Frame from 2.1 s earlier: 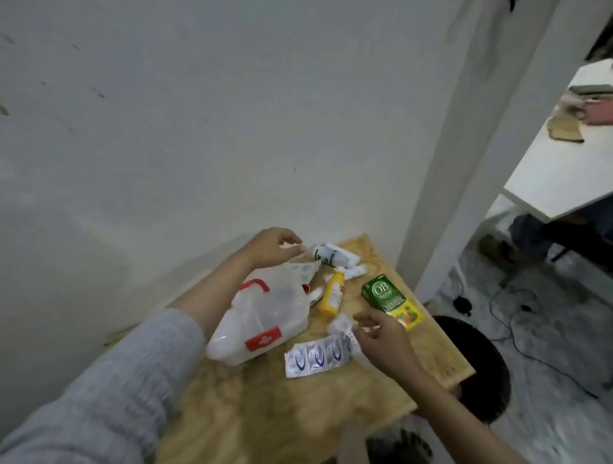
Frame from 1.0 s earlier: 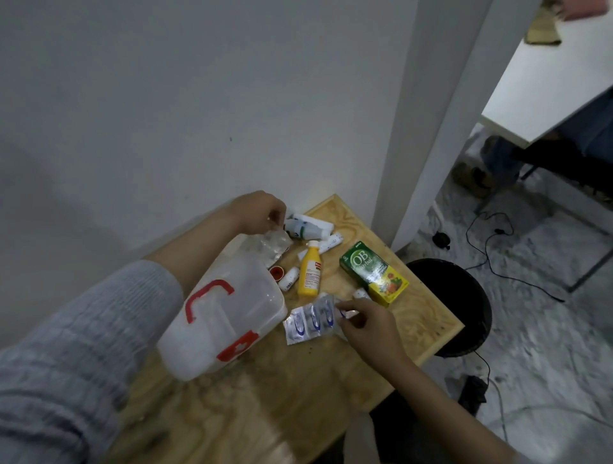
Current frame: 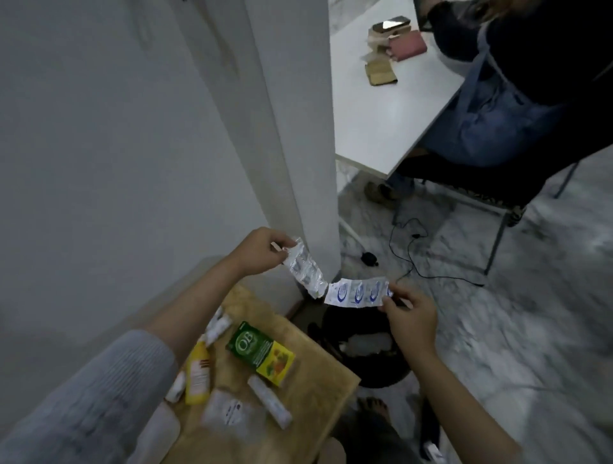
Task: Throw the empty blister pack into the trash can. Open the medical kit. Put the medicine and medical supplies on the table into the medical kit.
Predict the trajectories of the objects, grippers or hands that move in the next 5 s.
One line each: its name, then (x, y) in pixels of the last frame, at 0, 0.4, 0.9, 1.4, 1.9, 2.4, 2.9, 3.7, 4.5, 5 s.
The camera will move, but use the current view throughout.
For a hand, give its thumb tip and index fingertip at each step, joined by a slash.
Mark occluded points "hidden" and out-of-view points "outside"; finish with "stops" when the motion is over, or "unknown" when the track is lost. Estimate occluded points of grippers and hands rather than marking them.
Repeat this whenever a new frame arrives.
silver blister pack: (306, 269) (354, 301) (362, 316) hidden hidden hidden hidden hidden hidden hidden
blister pack with blue print: (357, 292) (391, 315) (386, 316) hidden hidden hidden hidden hidden hidden hidden
white medical kit with clear lid and red handle: (153, 437) (153, 437) (153, 437) (153, 437) (107, 451) (119, 430) (108, 443) outside outside outside
left hand: (285, 252)/(293, 244) (346, 296)/(348, 291) (354, 311)/(348, 303) (259, 344)/(259, 322) outside outside outside outside outside outside
right hand: (384, 299)/(384, 287) (401, 318)/(400, 313) (388, 318)/(391, 311) (299, 329)/(302, 316) outside outside outside outside (106, 450)/(83, 420) (276, 380)/(274, 363)

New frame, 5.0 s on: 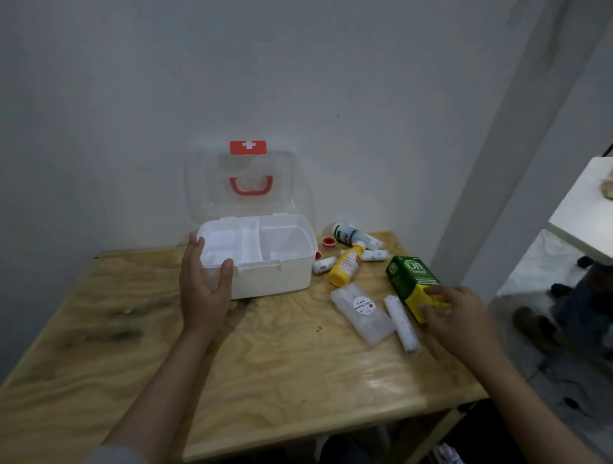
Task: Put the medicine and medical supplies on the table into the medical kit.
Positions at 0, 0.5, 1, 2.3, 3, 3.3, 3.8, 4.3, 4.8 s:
green and yellow medicine box: (418, 287) (414, 270) (302, 218) (268, 242) (259, 254) stops
clear plastic case with round sticker: (363, 313) (363, 313) (363, 313) (363, 313) (363, 313) (363, 313) (359, 306) (327, 241) (268, 239)
left hand: (227, 260)/(201, 236) (229, 262)/(202, 238) (230, 258)/(209, 236) (230, 259)/(213, 239) (227, 257)/(212, 241) (221, 257)/(210, 243) (227, 257)/(214, 242) (219, 263)/(206, 246) (219, 264)/(207, 245)
right hand: (422, 307)/(425, 295) (417, 292)/(429, 276) (314, 220)/(317, 201) (273, 246)/(280, 235) (331, 256)/(335, 242) (367, 331)/(375, 310) (358, 330)/(369, 308) (343, 262)/(346, 241) (285, 245)/(276, 234)

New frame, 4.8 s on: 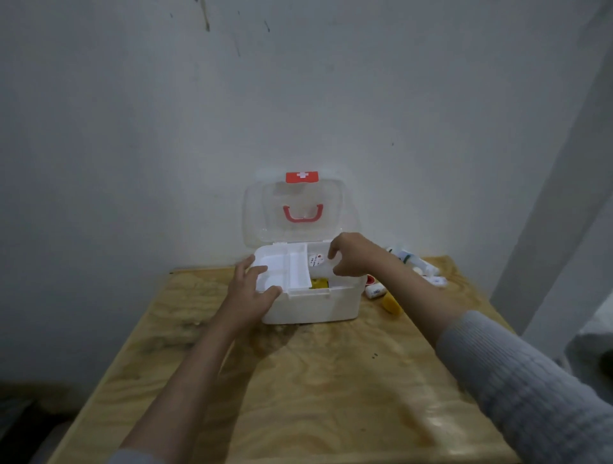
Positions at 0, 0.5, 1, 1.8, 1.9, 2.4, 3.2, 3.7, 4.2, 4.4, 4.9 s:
clear plastic case with round sticker: (323, 262) (320, 270) (339, 276) hidden hidden hidden hidden hidden hidden hidden hidden
long white gauze roll: hidden hidden hidden (459, 349) (457, 336) (384, 260) (297, 269) stops
yellow bottle with white cap: (391, 303) (391, 303) (391, 303) (391, 303) (391, 303) (391, 303) (391, 303) (403, 295) (399, 253) (364, 249) (321, 275)
right hand: (339, 268)/(330, 257) (323, 276)/(321, 257) (342, 257)/(328, 241) (461, 369)/(460, 353) (460, 357)/(458, 340) (396, 277)/(395, 263) (318, 261)/(315, 257) (395, 277)/(417, 275) (389, 250)/(421, 223) (350, 247)/(378, 216) (319, 274)/(325, 261)

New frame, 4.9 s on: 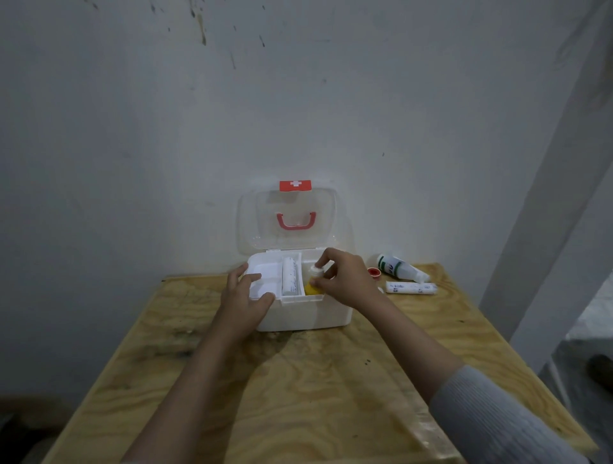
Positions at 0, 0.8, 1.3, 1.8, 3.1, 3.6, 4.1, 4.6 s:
white bottle with green label: (397, 268) (397, 268) (397, 264) (383, 232) (339, 280) stops
pair of white gauze rolls: (413, 282) (413, 282) (413, 282) (413, 282) (413, 282) (412, 274) (381, 238) (330, 262)
right hand: (312, 281)/(318, 267) (418, 273)/(426, 264) (414, 269)/(414, 264) (404, 229)/(407, 225) (424, 288)/(421, 269) (411, 291)/(413, 284) (392, 252)/(386, 230) (352, 256)/(330, 238)

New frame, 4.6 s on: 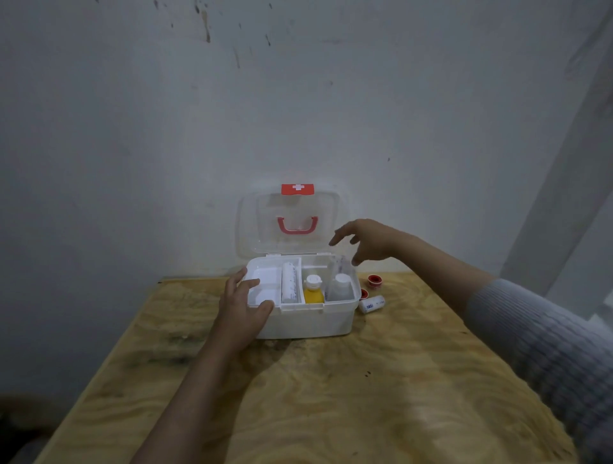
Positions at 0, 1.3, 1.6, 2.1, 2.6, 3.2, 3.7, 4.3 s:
pair of red tape rolls: (370, 287) (366, 286) (351, 245) (262, 270) stops
short white bandage roll: (372, 304) (372, 304) (372, 304) (372, 304) (372, 304) (370, 303) (373, 304) (268, 289)
left hand: (271, 297)/(259, 278) (269, 300)/(259, 279) (269, 300)/(260, 279) (274, 297)/(248, 265) (274, 298)/(248, 266) (270, 299)/(248, 269) (270, 299)/(247, 268) (271, 297)/(253, 267)
right hand: (354, 263)/(332, 244) (368, 282)/(374, 285) (355, 240)/(359, 242) (260, 264)/(265, 261) (276, 242)/(276, 238) (381, 310)/(371, 303) (370, 310)/(369, 304) (270, 287)/(268, 276)

